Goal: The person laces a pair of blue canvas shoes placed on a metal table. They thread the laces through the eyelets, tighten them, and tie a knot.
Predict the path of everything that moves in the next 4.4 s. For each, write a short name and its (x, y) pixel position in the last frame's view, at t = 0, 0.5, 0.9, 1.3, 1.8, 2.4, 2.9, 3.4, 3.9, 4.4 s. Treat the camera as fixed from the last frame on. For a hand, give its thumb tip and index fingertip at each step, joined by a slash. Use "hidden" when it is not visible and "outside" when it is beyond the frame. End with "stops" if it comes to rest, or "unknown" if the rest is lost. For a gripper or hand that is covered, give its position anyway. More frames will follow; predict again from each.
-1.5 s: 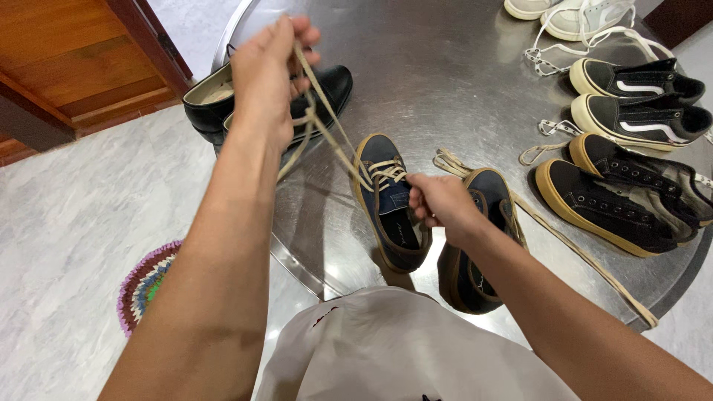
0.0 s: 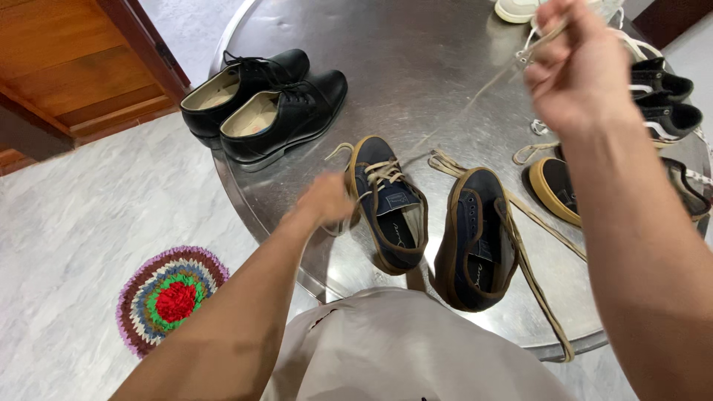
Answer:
beige shoelace: (387, 173) (412, 160) (400, 160) (394, 161) (408, 166) (379, 168) (368, 179) (378, 182) (392, 177) (395, 179)
left hand: (352, 202)/(353, 186) (402, 150)/(413, 161) (433, 124)/(429, 142) (439, 104)/(432, 102) (427, 131)/(411, 124) (321, 169)/(311, 160) (392, 127)/(397, 140) (384, 161)/(376, 166) (383, 180)/(381, 175) (385, 185)/(387, 178)
right hand: outside/(551, 13) (610, 9)/(615, 30) (599, 15)/(581, 38) (482, 100)/(451, 138) (452, 104)/(444, 108) (540, 58)/(524, 62) (381, 144)/(375, 163) (398, 198)/(415, 191) (413, 209)/(440, 183) (417, 209)/(434, 180)

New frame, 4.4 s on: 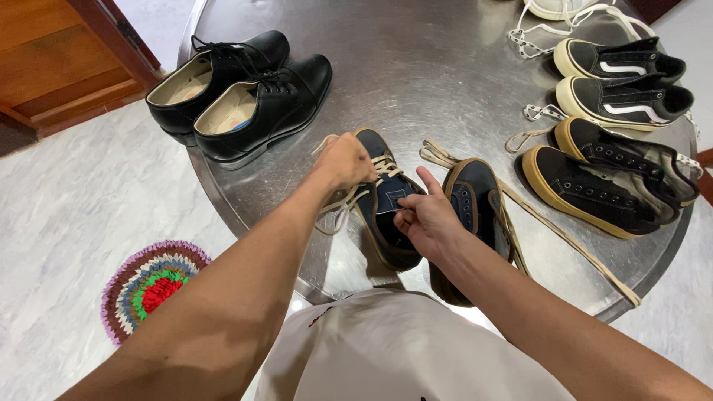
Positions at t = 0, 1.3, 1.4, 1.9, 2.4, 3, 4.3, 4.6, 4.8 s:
blue canvas shoe with tan sole: (385, 198) (386, 199) (386, 200) (382, 200) (377, 199) (363, 199) stops
left hand: (371, 178)/(373, 171) (381, 175)/(378, 174) (381, 177)/(380, 178) (396, 186)/(365, 165) (359, 189)/(346, 169) (397, 128)/(393, 105) (355, 162)/(360, 168) (358, 162)/(364, 165) (358, 159)/(364, 160)
right hand: (405, 202)/(421, 170) (396, 179)/(395, 172) (396, 181)/(396, 174) (402, 161)/(405, 158) (547, 133)/(546, 135) (473, 101)/(461, 107) (393, 183)/(383, 180) stops

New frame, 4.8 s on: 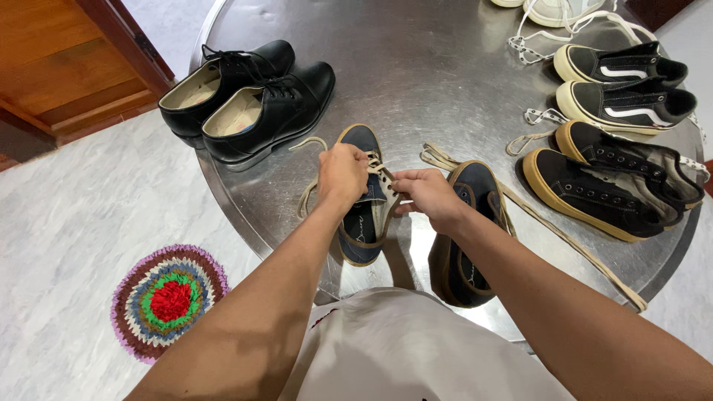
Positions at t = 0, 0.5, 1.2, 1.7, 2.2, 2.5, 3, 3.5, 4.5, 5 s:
beige shoelace: (375, 166) (376, 166) (381, 173) (374, 170) (365, 169) (356, 169) (348, 169) (345, 169) (355, 173) (344, 173)
left hand: (360, 161)/(367, 162) (365, 160)/(368, 163) (376, 178)/(370, 165) (366, 195)/(339, 160) (341, 197)/(342, 189) (338, 196)/(341, 190) (337, 194)/(340, 190) (332, 183)/(338, 191) (206, 222)/(212, 215) (241, 192)/(231, 183)
right hand: (394, 184)/(385, 181) (394, 184)/(384, 181) (394, 180)/(388, 186) (647, 161)/(630, 154) (523, 120)/(520, 109) (368, 177)/(368, 170) (358, 187)/(358, 183) (358, 185)/(359, 182) (391, 190)/(407, 154) (384, 177)/(387, 166)

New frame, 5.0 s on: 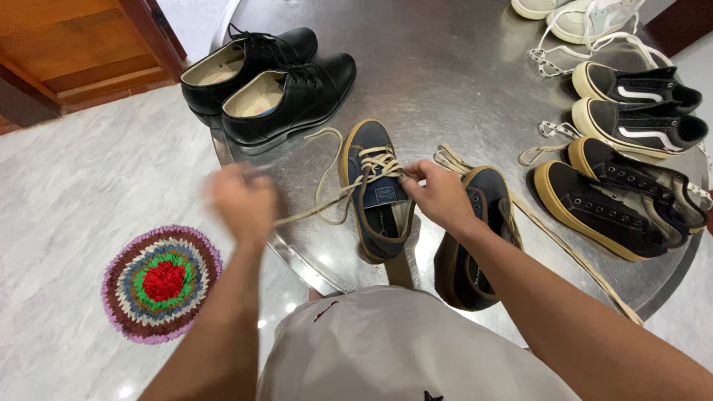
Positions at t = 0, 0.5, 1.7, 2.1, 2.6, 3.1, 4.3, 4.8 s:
blue canvas shoe with tan sole: (377, 192) (377, 192) (384, 187) (399, 211) (381, 198) (384, 212) (375, 205) (374, 207)
beige shoelace: (373, 168) (390, 164) (390, 164) (400, 193) (391, 185) (486, 262) (419, 245) (435, 280)
left hand: (257, 180)/(247, 171) (361, 183)/(345, 171) (354, 152)/(403, 162) (363, 141)/(412, 190) (337, 121)/(385, 180) (380, 176)/(375, 197) (358, 236)/(370, 216) (367, 240)/(366, 223)
right hand: (402, 177)/(405, 166) (393, 176)/(398, 167) (408, 160)/(407, 144) (372, 165)/(379, 172) (569, 112)/(560, 101) (474, 122)/(457, 120) (381, 181)/(379, 191) (378, 186)/(368, 196)

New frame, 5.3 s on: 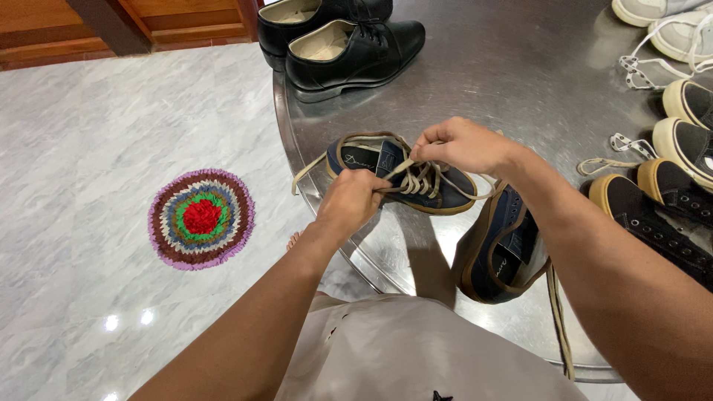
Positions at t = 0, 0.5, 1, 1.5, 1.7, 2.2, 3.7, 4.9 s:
blue canvas shoe with tan sole: (399, 174) (398, 173) (400, 172) (398, 175) (401, 176) (393, 172) (411, 153) (393, 159)
beige shoelace: (416, 176) (416, 177) (416, 177) (409, 184) (412, 190) (398, 190) (414, 127) (400, 132)
left hand: (375, 195)/(389, 186) (373, 197)/(388, 185) (374, 195)/(388, 183) (379, 195)/(387, 177) (381, 188)/(369, 189) (390, 199)/(390, 204) (377, 153)/(361, 139) (374, 175)/(362, 138)
right hand: (418, 155)/(414, 160) (417, 162)/(418, 169) (415, 162)/(415, 169) (403, 173)/(405, 168) (399, 183)/(403, 179) (401, 174)/(403, 171) (448, 153)/(444, 146) (425, 156)/(442, 128)

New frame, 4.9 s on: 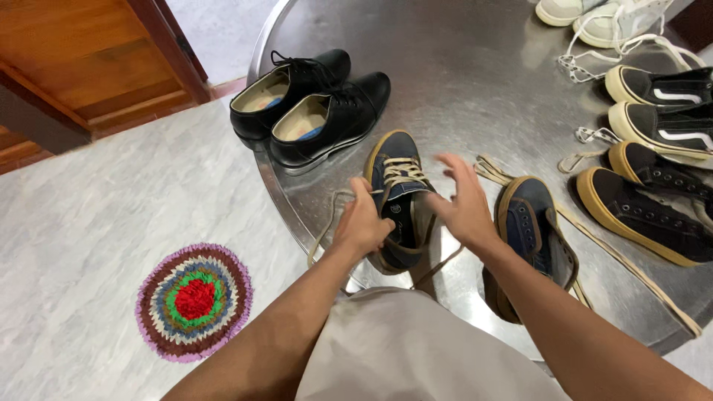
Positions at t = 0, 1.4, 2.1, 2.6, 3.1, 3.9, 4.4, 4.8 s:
beige shoelace: (399, 174) (393, 173) (399, 167) (399, 167) (397, 168) (394, 176) (408, 171) (417, 173)
left hand: (386, 221)/(364, 188) (376, 199)/(380, 192) (374, 200)/(375, 191) (374, 199)/(374, 191) (370, 188)/(377, 191) (309, 201)/(292, 210) (352, 124)/(354, 131) (428, 123)/(428, 134)
right hand: (430, 192)/(436, 162) (430, 135)/(409, 157) (394, 180)/(399, 178) (397, 180)/(402, 176) (387, 186)/(391, 185) (425, 189)/(424, 205) (443, 184)/(434, 195) (447, 190)/(436, 195)

